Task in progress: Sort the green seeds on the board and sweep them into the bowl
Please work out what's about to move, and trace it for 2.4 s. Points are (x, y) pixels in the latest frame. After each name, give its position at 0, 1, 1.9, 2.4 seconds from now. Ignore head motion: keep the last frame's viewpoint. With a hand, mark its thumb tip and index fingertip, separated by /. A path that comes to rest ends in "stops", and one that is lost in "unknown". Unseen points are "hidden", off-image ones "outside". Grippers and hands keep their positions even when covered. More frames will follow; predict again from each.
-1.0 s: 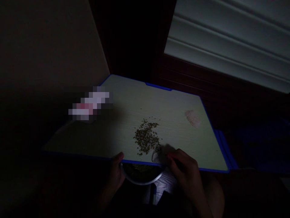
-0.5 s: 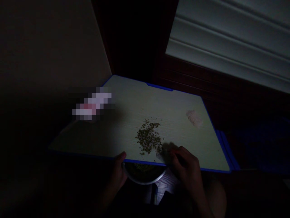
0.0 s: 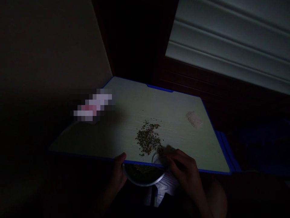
clear plastic scraper: (159, 158) (165, 145) (175, 158) (161, 144)
right hand: (167, 160)/(165, 162) (170, 145)/(166, 143) (184, 155)/(180, 156) (166, 144)/(162, 145)

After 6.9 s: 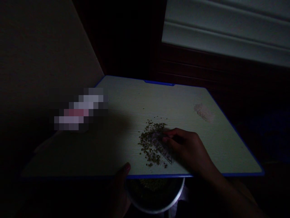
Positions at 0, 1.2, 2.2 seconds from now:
clear plastic scraper: (161, 147) (160, 149) (172, 135)
left hand: (128, 164)/(125, 166) (131, 160)/(127, 158) (129, 172)/(123, 168)
right hand: (165, 139)/(162, 136) (165, 140)/(162, 139) (178, 127)/(175, 129)

